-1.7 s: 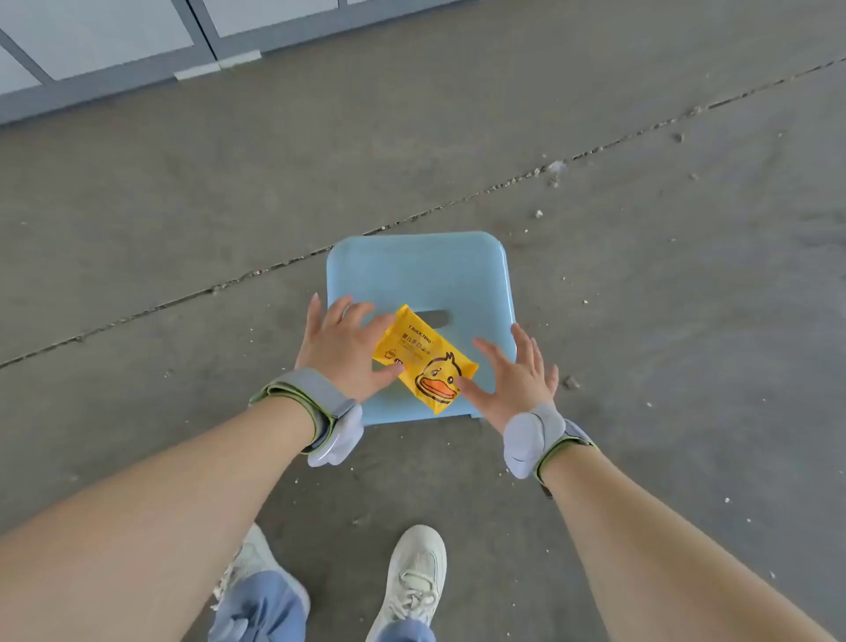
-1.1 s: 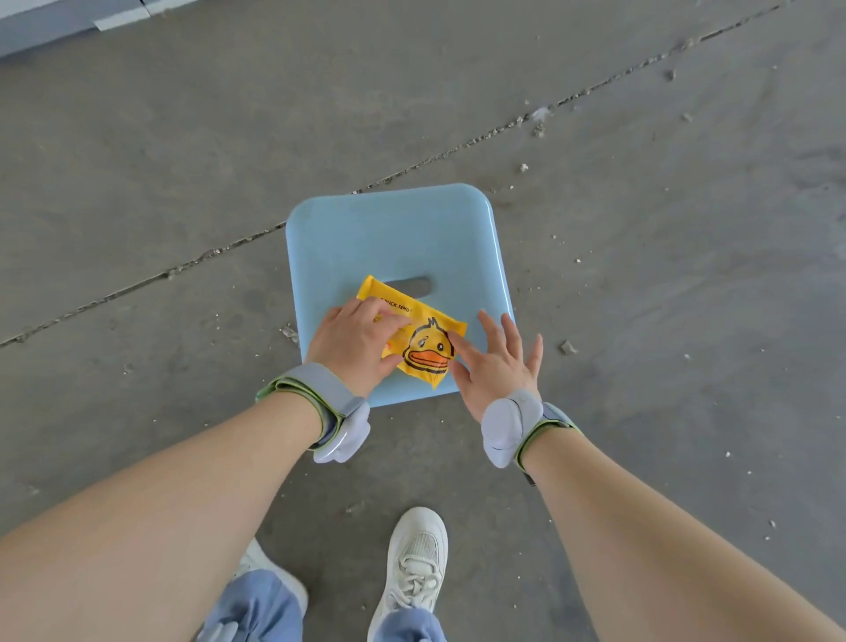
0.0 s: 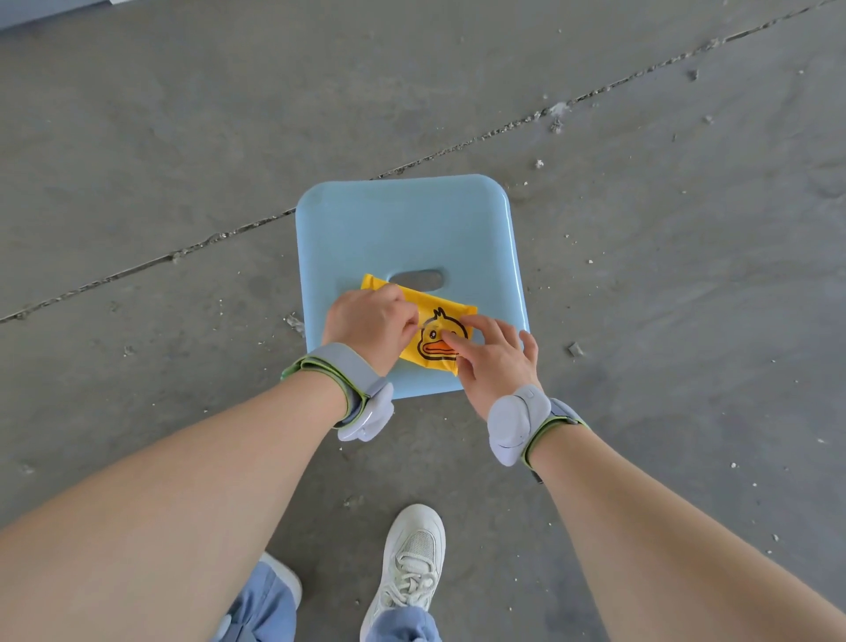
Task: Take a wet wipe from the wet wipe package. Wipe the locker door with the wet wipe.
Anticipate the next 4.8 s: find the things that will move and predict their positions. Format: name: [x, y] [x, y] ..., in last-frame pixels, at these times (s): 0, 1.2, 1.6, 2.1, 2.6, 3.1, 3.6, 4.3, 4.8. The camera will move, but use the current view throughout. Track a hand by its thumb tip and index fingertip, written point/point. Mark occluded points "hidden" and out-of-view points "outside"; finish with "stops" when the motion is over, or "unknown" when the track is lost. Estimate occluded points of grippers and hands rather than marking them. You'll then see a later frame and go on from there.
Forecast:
yellow duck-print wet wipe package: [416, 323] [402, 326] [412, 330] [410, 336] [413, 349] [413, 349] [413, 349] hidden hidden
pale yellowish wet wipe: hidden [412, 315] [502, 306] [441, 309] [472, 305] outside hidden hidden hidden
left hand: [412, 313]/[407, 317] [382, 310]/[375, 311] [405, 344]/[411, 338] [377, 337]/[383, 340] [349, 298]/[363, 264] outside unknown
right hand: [461, 353]/[438, 331] [443, 309]/[441, 302] [539, 301]/[543, 297] [459, 330]/[419, 316] [492, 311]/[467, 283] outside unknown

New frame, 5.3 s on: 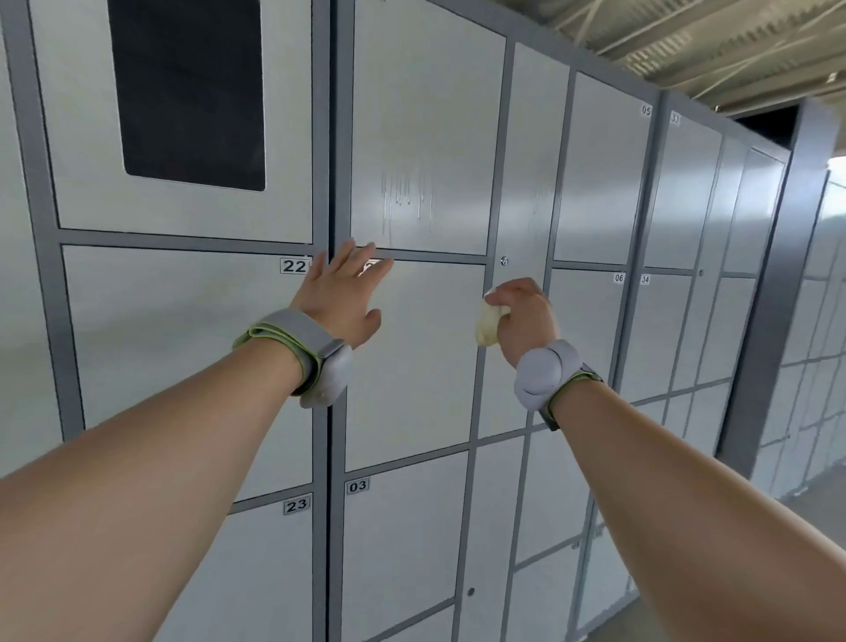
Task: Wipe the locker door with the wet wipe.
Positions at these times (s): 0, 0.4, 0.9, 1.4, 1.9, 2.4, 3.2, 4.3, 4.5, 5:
pale yellowish wet wipe: [490, 323] [490, 254] [526, 200] [546, 152] [529, 130] [534, 122] [544, 97] [535, 60] [525, 68] [549, 68]
left hand: [377, 303]/[387, 250] [404, 238]/[409, 196] [461, 194]/[463, 152] [492, 150]/[495, 109] [489, 131]/[497, 93] [489, 113]/[492, 74] [478, 97]/[475, 62] stops
right hand: [511, 316]/[489, 294] [511, 250]/[496, 235] [546, 201]/[535, 183] [564, 152]/[549, 137] [546, 133]/[533, 123] [531, 136]/[527, 122] [516, 110]/[534, 83] [507, 76]/[519, 42] [499, 87]/[508, 53] [517, 79]/[535, 50]

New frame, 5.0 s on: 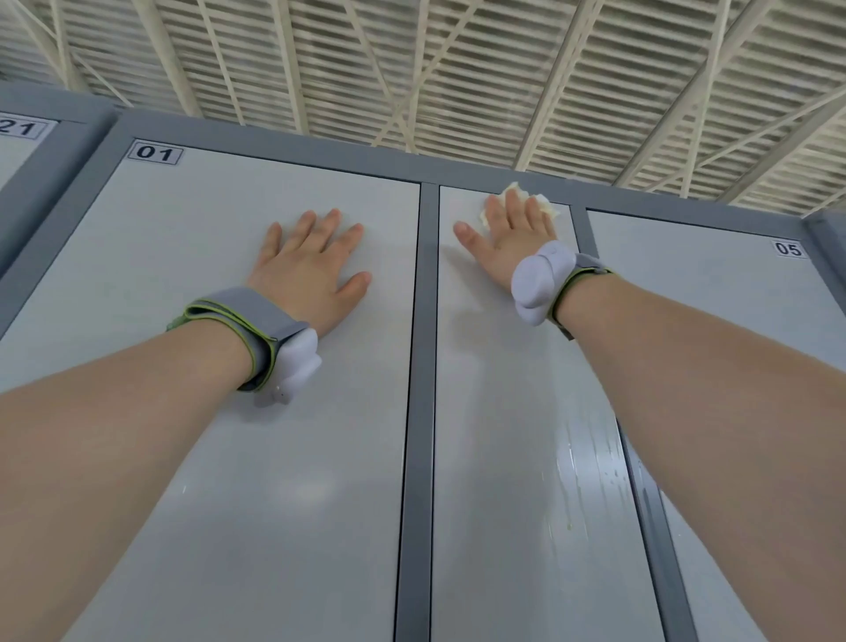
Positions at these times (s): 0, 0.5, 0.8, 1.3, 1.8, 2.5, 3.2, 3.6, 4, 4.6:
pale yellowish wet wipe: [518, 209] [552, 217] [524, 238] [539, 245] [508, 242] [450, 258] [486, 290] [478, 309] [527, 287] [538, 309]
left hand: [362, 266]/[356, 217] [397, 271]/[373, 217] [399, 279]/[370, 222] [397, 281]/[368, 222] [398, 283]/[370, 223] [347, 291]/[324, 230] [342, 290]/[323, 231] [356, 298]/[337, 234] [401, 325]/[380, 262] [410, 330]/[381, 262]
right hand: [456, 233]/[489, 198] [497, 246]/[518, 204] [478, 267]/[494, 223] [489, 275]/[503, 231] [455, 274]/[478, 229] [413, 300]/[418, 247] [448, 337]/[455, 279] [437, 371]/[443, 298] [472, 331]/[495, 276] [485, 356]/[504, 294]

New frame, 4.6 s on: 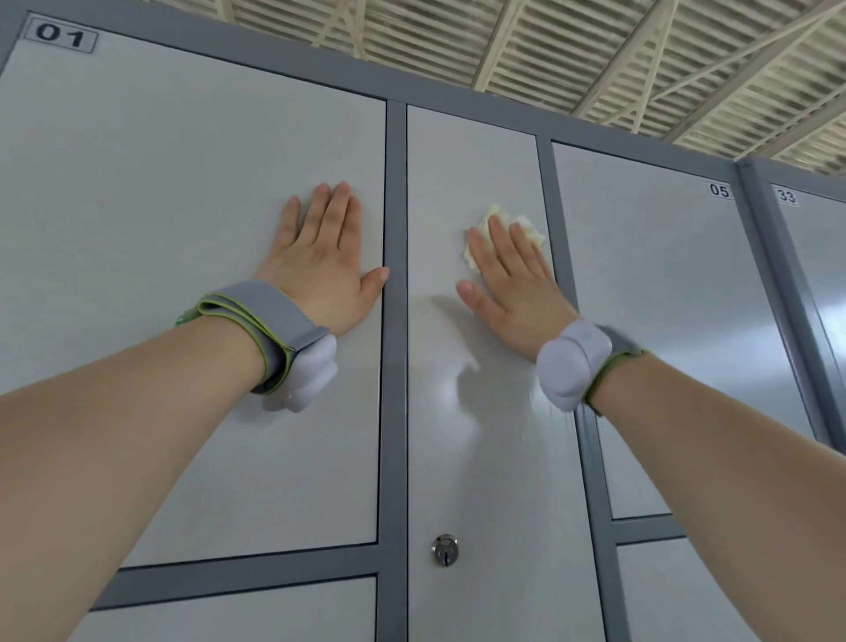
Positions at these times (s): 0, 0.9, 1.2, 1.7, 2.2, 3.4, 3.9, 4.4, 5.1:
pale yellowish wet wipe: [502, 238] [526, 235] [511, 268] [421, 288] [402, 296] [437, 298] [459, 272] [480, 283] [477, 288]
left hand: [379, 258]/[347, 186] [381, 257]/[349, 186] [374, 250]/[348, 185] [319, 279]/[301, 211] [319, 295]/[297, 216] [323, 295]/[296, 219] [332, 301]/[296, 218] stops
right hand: [452, 283]/[471, 223] [473, 262]/[497, 218] [461, 311]/[484, 251] [378, 353]/[390, 279] [367, 364]/[367, 290] [385, 371]/[405, 289] [401, 324]/[428, 259] [428, 320]/[456, 261] [438, 318]/[454, 273]

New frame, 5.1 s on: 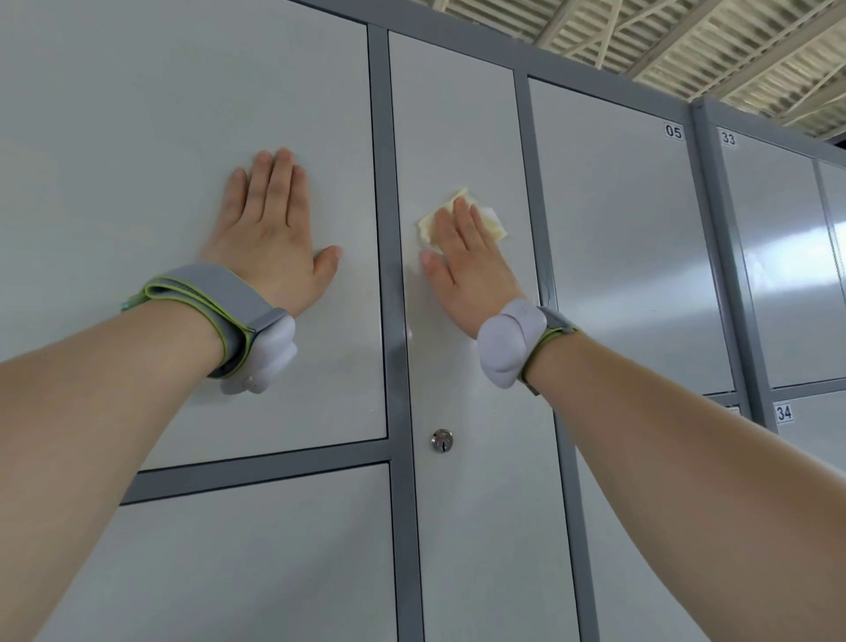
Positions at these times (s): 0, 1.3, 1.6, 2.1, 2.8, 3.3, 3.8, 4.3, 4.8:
pale yellowish wet wipe: [461, 224] [492, 282] [460, 260] [508, 235] [525, 228] [527, 250] [532, 336] [525, 317] [513, 293]
left hand: [329, 237]/[288, 155] [333, 237]/[288, 157] [330, 238]/[287, 157] [329, 238]/[289, 158] [365, 301]/[326, 245] [367, 302]/[330, 238] [372, 308]/[330, 242] stops
right hand: [427, 251]/[439, 209] [448, 315]/[474, 263] [411, 305]/[443, 245] [456, 269]/[484, 218] [481, 258]/[501, 211] [485, 283]/[505, 231] [499, 397]/[500, 328] [479, 380]/[499, 303] [457, 338]/[487, 275]

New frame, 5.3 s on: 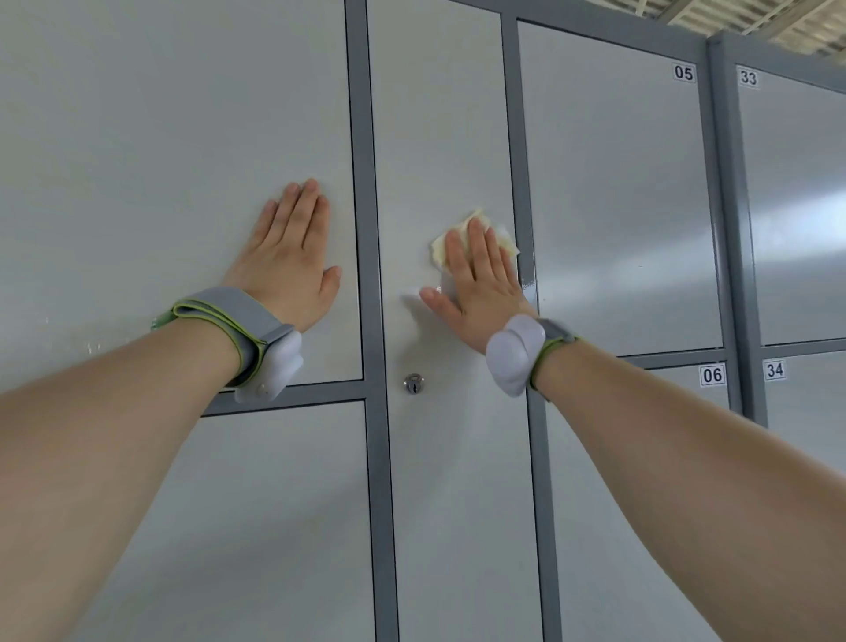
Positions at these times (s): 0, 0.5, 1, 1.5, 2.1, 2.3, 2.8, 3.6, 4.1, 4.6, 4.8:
pale yellowish wet wipe: [473, 245] [439, 281] [393, 294] [409, 287] [427, 296] [426, 323] [437, 344] [496, 293] [495, 295] [504, 347] [508, 302]
left hand: [335, 255]/[315, 189] [315, 304]/[303, 247] [317, 304]/[305, 242] [315, 302]/[304, 240] [315, 301]/[305, 236] [314, 302]/[305, 239] [326, 306]/[304, 242] [345, 324]/[323, 261] stops
right hand: [419, 286]/[453, 228] [402, 342]/[417, 270] [355, 361]/[369, 292] [368, 351]/[384, 281] [375, 355]/[410, 284] [393, 390]/[408, 314] [407, 411]/[413, 336] [459, 348]/[467, 282] [454, 344]/[467, 280] [464, 402]/[481, 333] [464, 345]/[487, 282]

